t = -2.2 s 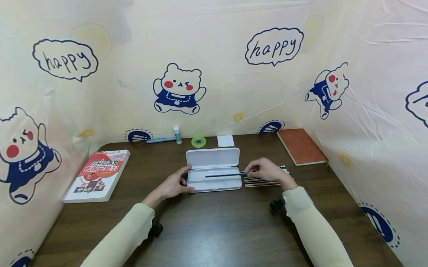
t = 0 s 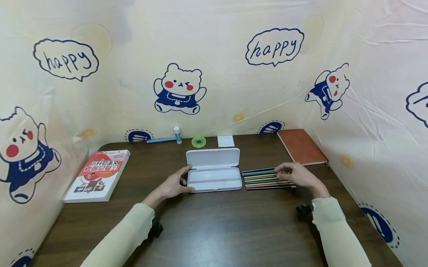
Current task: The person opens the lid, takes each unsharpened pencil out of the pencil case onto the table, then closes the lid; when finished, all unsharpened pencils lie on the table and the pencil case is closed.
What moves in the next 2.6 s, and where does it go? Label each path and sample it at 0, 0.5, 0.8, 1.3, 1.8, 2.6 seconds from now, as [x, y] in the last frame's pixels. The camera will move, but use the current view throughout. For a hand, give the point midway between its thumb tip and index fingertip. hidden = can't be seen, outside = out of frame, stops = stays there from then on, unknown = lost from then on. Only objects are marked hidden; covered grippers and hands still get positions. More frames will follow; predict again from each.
right hand: [269, 174] [250, 164] [239, 160] [232, 157] [233, 160] [229, 175]

